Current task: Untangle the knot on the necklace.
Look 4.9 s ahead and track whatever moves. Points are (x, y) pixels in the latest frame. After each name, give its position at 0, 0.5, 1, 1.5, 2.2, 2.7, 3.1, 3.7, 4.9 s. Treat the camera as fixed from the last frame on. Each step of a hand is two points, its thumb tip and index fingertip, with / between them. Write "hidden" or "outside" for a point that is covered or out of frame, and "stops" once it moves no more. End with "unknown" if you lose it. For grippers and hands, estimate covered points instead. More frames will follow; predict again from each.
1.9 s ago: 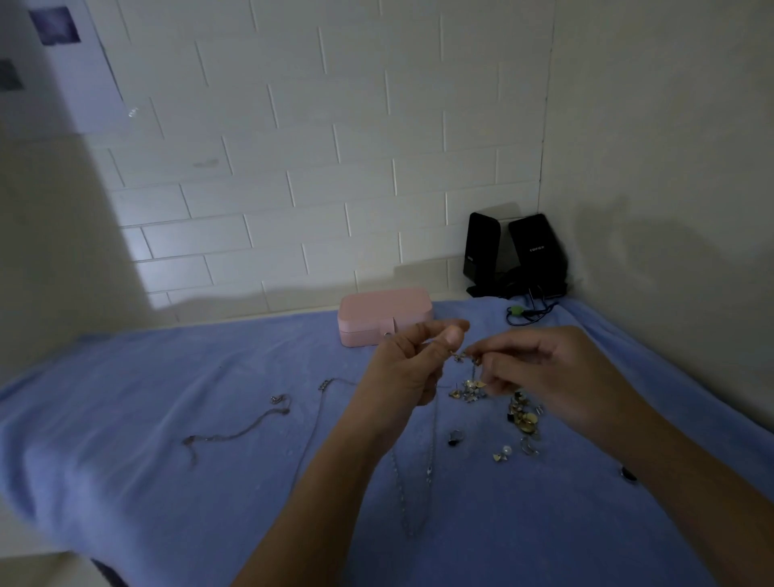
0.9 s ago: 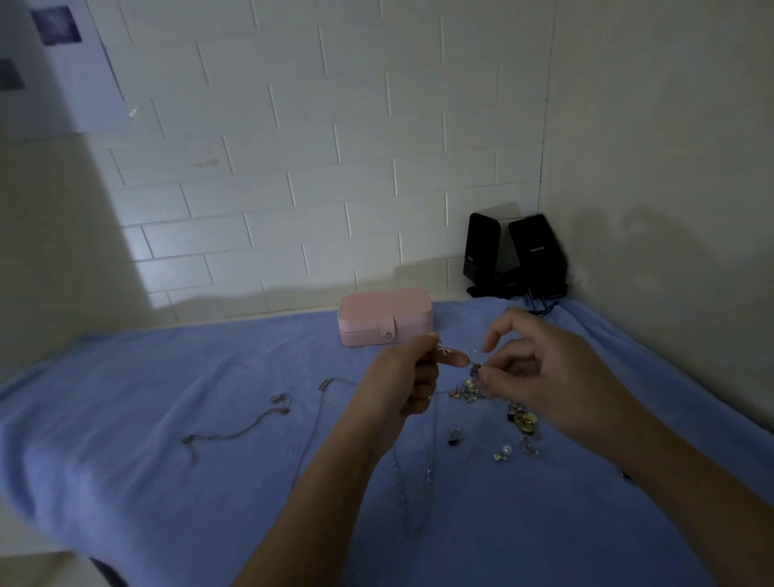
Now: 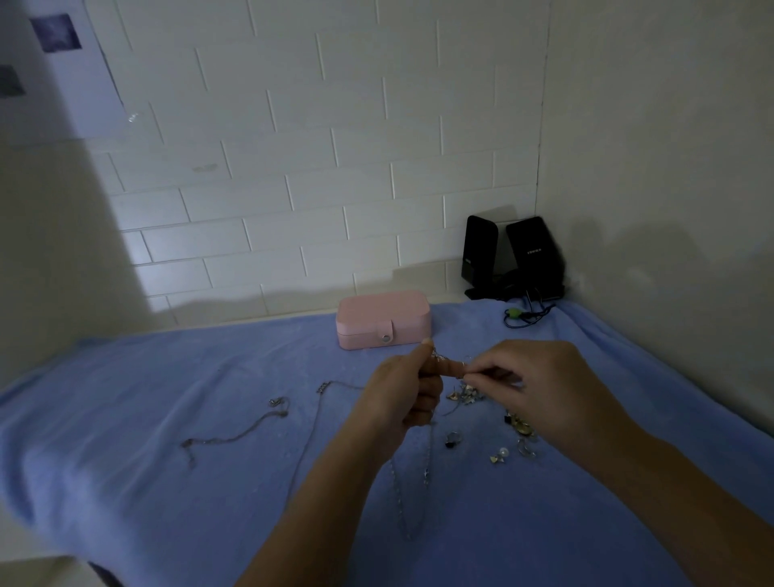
thin chain necklace with pearl and charms: (460, 366) (465, 374) (478, 371) (482, 371) (487, 372) (462, 362) (465, 360) (467, 359) (488, 351)
left hand: (429, 341)/(466, 376) (435, 345)/(468, 378) (443, 362)/(479, 376) (468, 361)/(472, 359) (493, 357)/(498, 352) (455, 352)/(462, 376) (457, 337)/(472, 358) (459, 341)/(462, 375) (441, 358)/(432, 365)
right hand: (467, 385)/(464, 379) (479, 384)/(479, 386) (483, 379)/(485, 384) (476, 362)/(483, 377) (483, 354)/(490, 367) (462, 368)/(460, 355) (474, 353)/(468, 353) (474, 357)/(463, 350) (498, 332)/(488, 342)

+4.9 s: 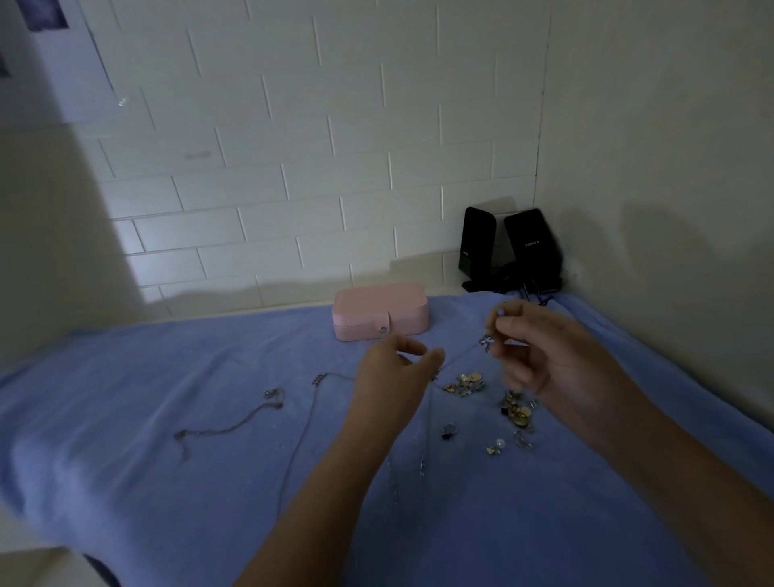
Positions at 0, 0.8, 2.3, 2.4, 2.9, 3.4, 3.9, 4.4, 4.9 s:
thin chain necklace with pearl and charms: (486, 341) (474, 334) (477, 352) (473, 341) (463, 333) (470, 355) (473, 360) (488, 372) (473, 350)
left hand: (438, 349)/(429, 356) (451, 333)/(472, 340) (468, 342)/(475, 356) (467, 339)/(470, 348) (457, 336)/(466, 343) (467, 336)/(477, 364) (463, 347)/(469, 364) (479, 360)/(476, 376) (456, 338)/(456, 352)
right hand: (497, 322)/(486, 332) (489, 332)/(481, 322) (487, 334)/(485, 347) (495, 324)/(493, 343) (488, 324)/(488, 345) (486, 329)/(469, 345) (482, 342)/(484, 330) (475, 339)/(475, 334) (488, 329)/(489, 329)

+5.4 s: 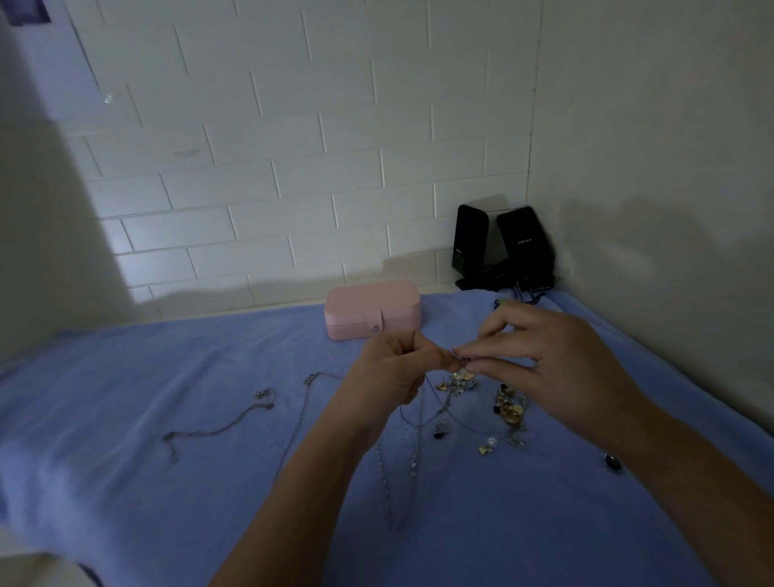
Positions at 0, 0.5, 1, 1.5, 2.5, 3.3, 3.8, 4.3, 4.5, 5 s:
thin chain necklace with pearl and charms: (461, 361) (467, 390) (457, 383) (478, 368) (543, 331) (484, 351) (460, 359) (466, 359) (460, 362) (473, 337)
left hand: (449, 361)/(445, 374) (467, 384)/(455, 391) (443, 369)/(444, 384) (441, 335)/(456, 368) (495, 349)/(506, 347) (476, 330)/(476, 365) (457, 334)/(455, 361) (468, 338)/(438, 369) (454, 334)/(434, 366) (462, 342)/(467, 356)
right hand: (464, 361)/(450, 349) (465, 372)/(468, 385) (457, 368)/(462, 382) (474, 352)/(474, 364) (550, 308)/(533, 318) (489, 332)/(479, 348) (480, 350)/(472, 345) (465, 346)/(463, 350) (463, 361)/(470, 362) (477, 336)/(483, 333)

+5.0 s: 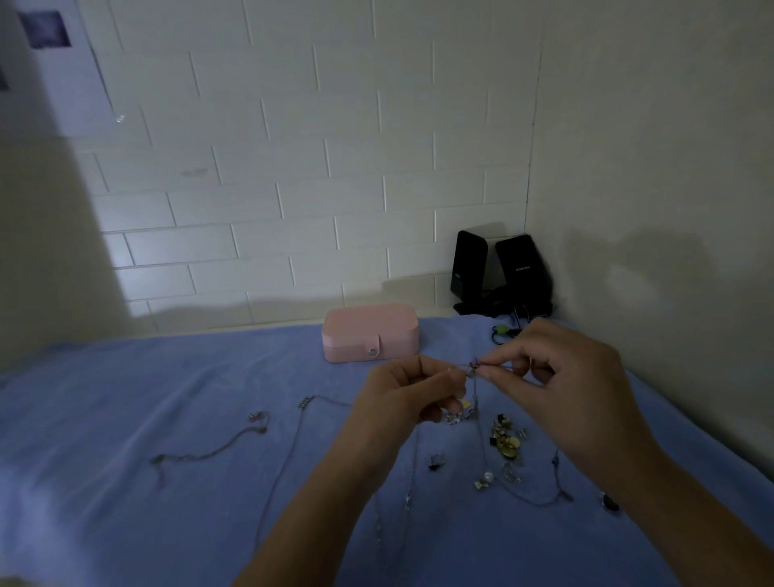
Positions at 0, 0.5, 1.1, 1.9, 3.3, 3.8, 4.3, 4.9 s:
thin chain necklace with pearl and charms: (470, 369) (469, 366) (469, 377) (473, 376) (470, 392) (472, 398) (468, 381) (475, 395)
left hand: (459, 374)/(464, 389) (458, 365)/(461, 385) (455, 360)/(451, 392) (465, 363)/(472, 391) (462, 370)/(463, 381) (465, 380)/(472, 387) (454, 367)/(455, 360) (460, 375)/(457, 363)
right hand: (475, 369)/(481, 365) (477, 363)/(470, 358) (474, 386)/(464, 367) (478, 374)/(468, 366) (480, 382)/(476, 369) (476, 379)/(466, 374) (482, 394)/(468, 367) (476, 418)/(471, 420)

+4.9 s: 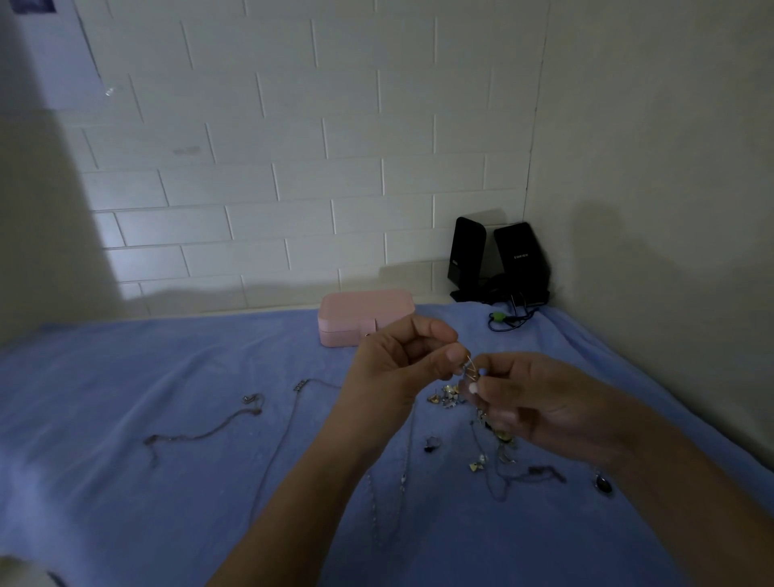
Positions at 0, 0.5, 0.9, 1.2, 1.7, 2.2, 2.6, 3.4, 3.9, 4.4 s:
thin chain necklace with pearl and charms: (474, 375) (454, 354) (442, 348) (449, 355) (456, 355) (452, 353) (457, 360) (443, 368) (445, 369) (444, 361)
left hand: (459, 355)/(456, 344) (435, 333)/(423, 333) (426, 328)/(406, 337) (434, 330)/(412, 339) (441, 337)/(413, 346) (441, 332)/(411, 342) (443, 335)/(425, 348) (453, 344)/(446, 338) (455, 333)/(438, 331) (440, 334)/(437, 336)
right hand: (476, 396)/(470, 400) (461, 369)/(445, 365) (475, 347)/(461, 350) (461, 355)/(451, 341) (455, 371)/(449, 360) (468, 354)/(452, 358) (475, 361)/(458, 357) (475, 375)/(470, 381) (462, 380)/(449, 385) (472, 360)/(450, 374)

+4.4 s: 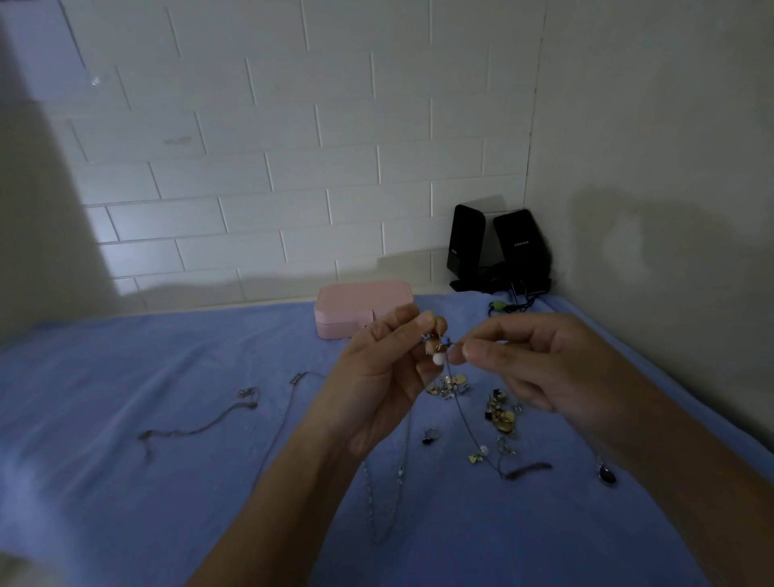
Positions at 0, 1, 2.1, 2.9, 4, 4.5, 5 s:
thin chain necklace with pearl and charms: (439, 350) (433, 348) (450, 358) (466, 372) (476, 331) (475, 335) (467, 353)
left hand: (435, 322)/(431, 324) (420, 318)/(385, 329) (444, 331)/(406, 346) (467, 349)/(455, 358) (461, 339)/(464, 344) (464, 339)/(462, 342) (478, 334)/(467, 337)
right hand: (468, 348)/(444, 363) (453, 355)/(439, 364) (448, 355)/(450, 359) (471, 355)/(465, 353) (478, 333)/(468, 316) (485, 323)/(488, 335) (460, 347)/(453, 363)

